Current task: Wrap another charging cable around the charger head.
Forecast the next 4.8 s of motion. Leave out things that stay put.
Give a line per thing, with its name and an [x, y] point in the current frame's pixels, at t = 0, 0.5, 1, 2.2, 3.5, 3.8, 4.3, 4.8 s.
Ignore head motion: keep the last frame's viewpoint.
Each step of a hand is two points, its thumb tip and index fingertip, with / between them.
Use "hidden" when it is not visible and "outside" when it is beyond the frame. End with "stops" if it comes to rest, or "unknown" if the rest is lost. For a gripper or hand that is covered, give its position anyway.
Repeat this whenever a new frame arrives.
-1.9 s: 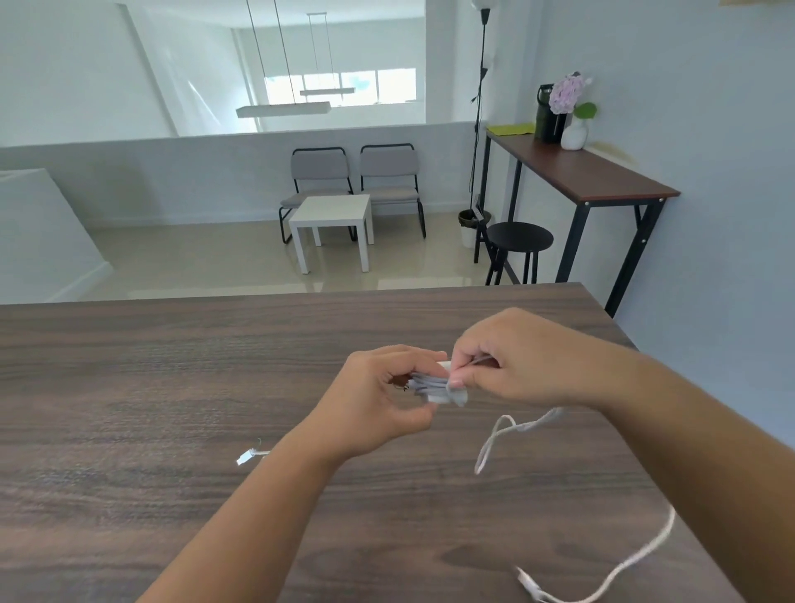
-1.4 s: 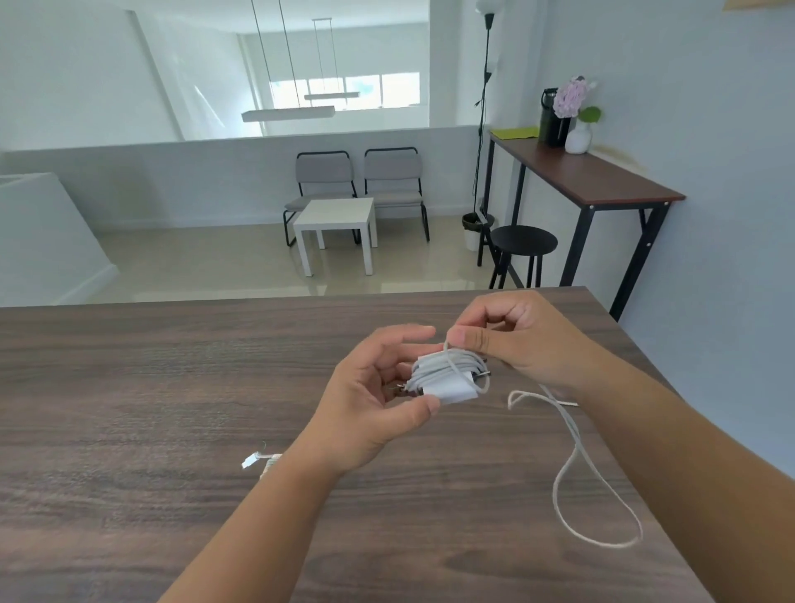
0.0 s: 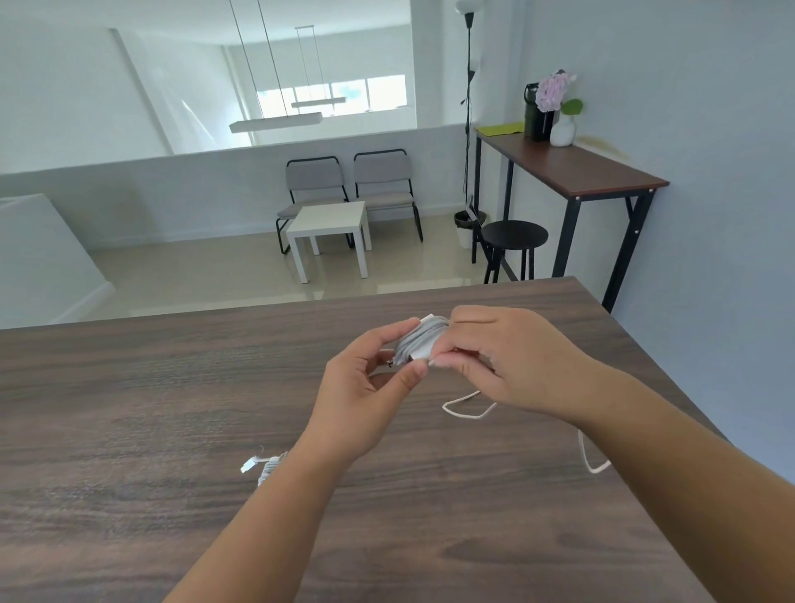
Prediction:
white charger with cable: [421, 341] [436, 360] [442, 347] [416, 346] [372, 298] [399, 307] [421, 334] [430, 338]
left hand: [424, 364]/[418, 322] [444, 382]/[436, 334] [442, 380]/[435, 331] [430, 378]/[409, 326] [370, 314]/[364, 286] [408, 326]/[385, 282] [437, 359]/[412, 306] [444, 367]/[428, 315]
right hand: [437, 351]/[434, 361] [459, 352]/[454, 343] [456, 360]/[438, 346] [441, 377]/[444, 393] [434, 430]/[418, 432] [451, 412]/[435, 391] [445, 331]/[437, 305] [441, 354]/[439, 307]

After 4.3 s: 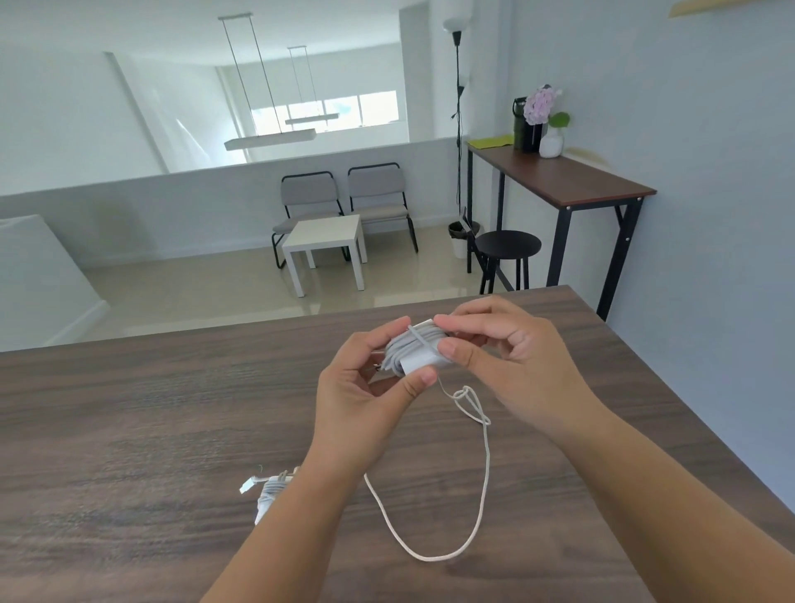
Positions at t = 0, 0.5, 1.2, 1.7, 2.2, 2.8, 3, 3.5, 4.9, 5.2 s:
white charger with cable: [417, 349] [426, 353] [410, 352] [429, 381] [460, 403] [413, 358] [415, 368] [431, 396] [424, 371] [410, 372]
left hand: [434, 374]/[408, 322] [441, 381]/[424, 330] [423, 375]/[402, 321] [450, 405]/[442, 354] [461, 428]/[460, 368] [431, 379]/[410, 334] [433, 387]/[418, 343] [445, 416]/[438, 361] [441, 393]/[419, 349] [427, 390]/[408, 349]
right hand: [441, 346]/[432, 321] [438, 369]/[434, 322] [431, 402]/[448, 418] [432, 370]/[448, 382] [468, 354]/[489, 355] [439, 395]/[449, 409] [437, 387]/[444, 400] [432, 372]/[462, 374] [455, 399]/[432, 404] [452, 414]/[437, 426]

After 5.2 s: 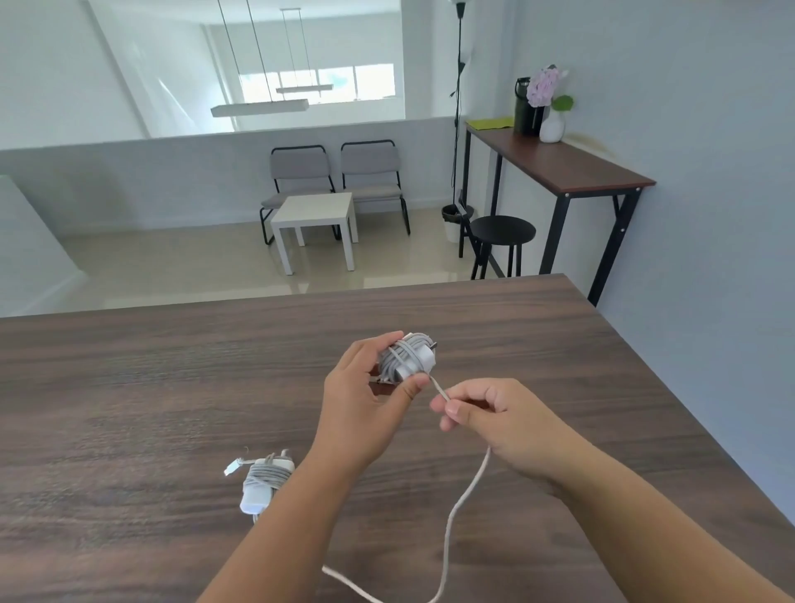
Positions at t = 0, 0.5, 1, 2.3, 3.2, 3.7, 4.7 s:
white charger with cable: [407, 357] [375, 344] [415, 370] [438, 410] [402, 367] [411, 382] [422, 406]
left hand: [425, 377]/[406, 333] [380, 351]/[371, 329] [425, 389]/[415, 344] [442, 421]/[438, 373] [415, 378]/[396, 342] [430, 401]/[425, 351] [445, 429]/[441, 373]
right hand: [450, 402]/[434, 413] [441, 400]/[425, 407] [452, 382]/[460, 400] [442, 375]/[452, 381] [437, 408]/[428, 422] [428, 397]/[431, 407] [440, 428]/[444, 411]

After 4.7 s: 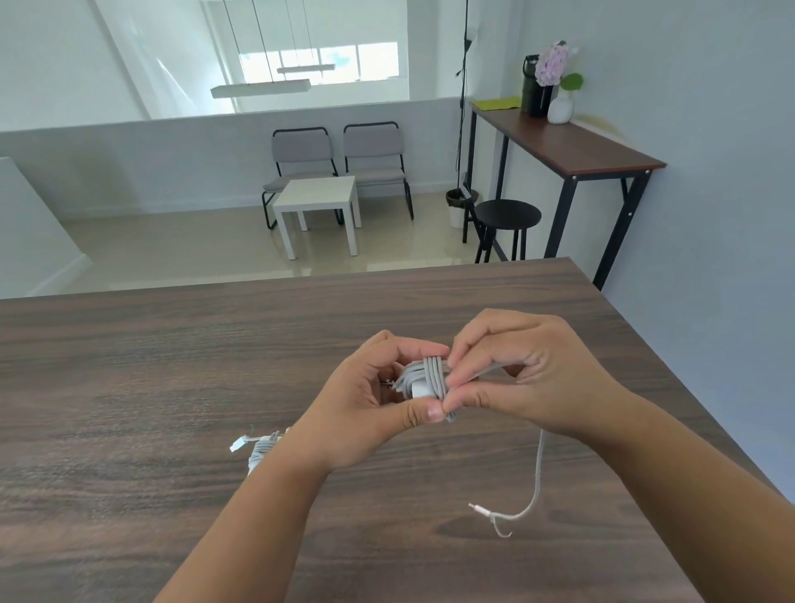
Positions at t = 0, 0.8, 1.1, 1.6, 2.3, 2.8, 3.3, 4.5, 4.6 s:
white charger with cable: [425, 383] [446, 375] [435, 353] [432, 341] [448, 347] [451, 360] [443, 343] [435, 356] [430, 359]
left hand: [448, 405]/[444, 351] [455, 390]/[450, 333] [447, 375]/[437, 324] [444, 365]/[425, 310] [463, 373]/[441, 316] [470, 403]/[449, 333] [464, 369]/[446, 308] [454, 379]/[444, 326] [448, 383]/[440, 328]
right hand: [443, 403]/[447, 388] [444, 378]/[424, 367] [463, 373]/[431, 358] [461, 350]/[432, 345] [473, 365]/[442, 350] [467, 386]/[450, 366] [468, 371]/[456, 361] [454, 393]/[440, 378] [455, 392]/[443, 395]

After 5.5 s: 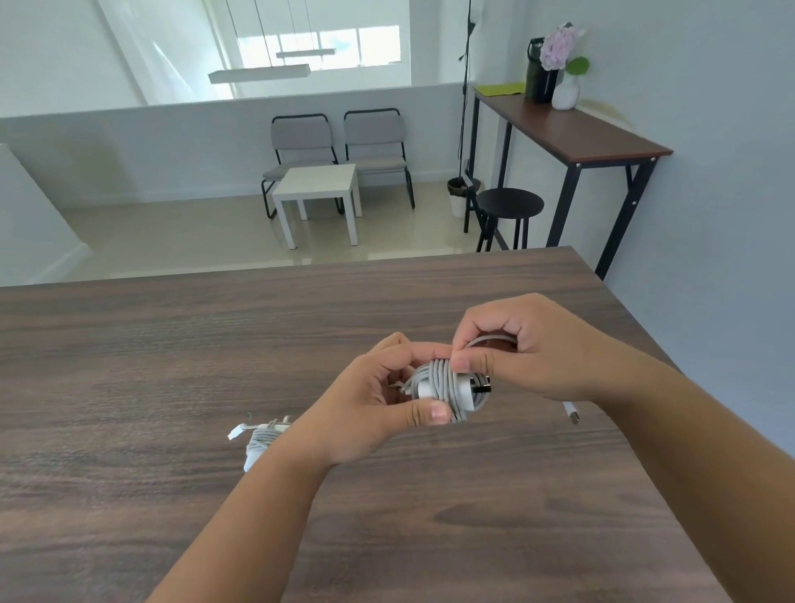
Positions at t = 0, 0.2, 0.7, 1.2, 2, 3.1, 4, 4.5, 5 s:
white charger with cable: [447, 389] [450, 374] [440, 338] [424, 324] [437, 339] [431, 347] [437, 347] [447, 353] [452, 358]
left hand: [454, 412]/[461, 353] [457, 392]/[453, 332] [438, 357]/[435, 311] [413, 330]/[414, 308] [442, 349]/[425, 320] [428, 367]/[421, 327] [439, 372]/[425, 328] [444, 373]/[433, 340] [453, 377]/[436, 349]
right hand: [449, 362]/[455, 367] [453, 346]/[462, 346] [461, 342]/[447, 338] [452, 348]/[446, 349] [466, 351]/[460, 343] [461, 346]/[459, 331] [465, 342]/[470, 313] [472, 349]/[501, 300] [477, 352]/[503, 305]

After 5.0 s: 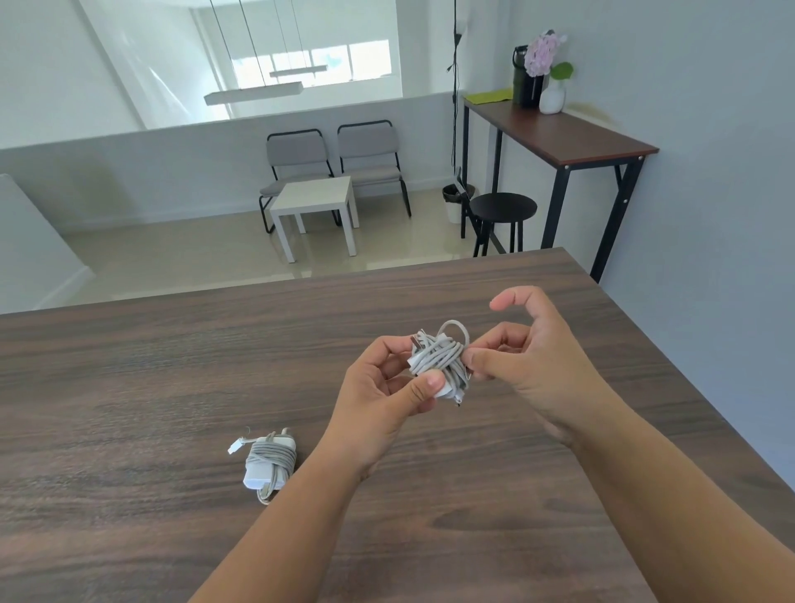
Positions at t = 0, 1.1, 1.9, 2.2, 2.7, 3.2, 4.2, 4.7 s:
white charger with cable: [440, 363] [436, 360] [427, 361] [429, 365] [430, 364] [425, 365] stops
left hand: [440, 382]/[425, 355] [438, 376]/[427, 344] [442, 383]/[445, 349] [444, 389]/[442, 350] [448, 390]/[442, 341] [434, 392]/[431, 346] [433, 395]/[432, 348] [444, 400]/[429, 356]
right hand: [464, 356]/[487, 308] [461, 365]/[470, 349] [445, 387]/[475, 364] [444, 391]/[477, 375] [451, 391]/[480, 381] [449, 391]/[438, 381] [440, 392]/[433, 392] [444, 387]/[446, 385]

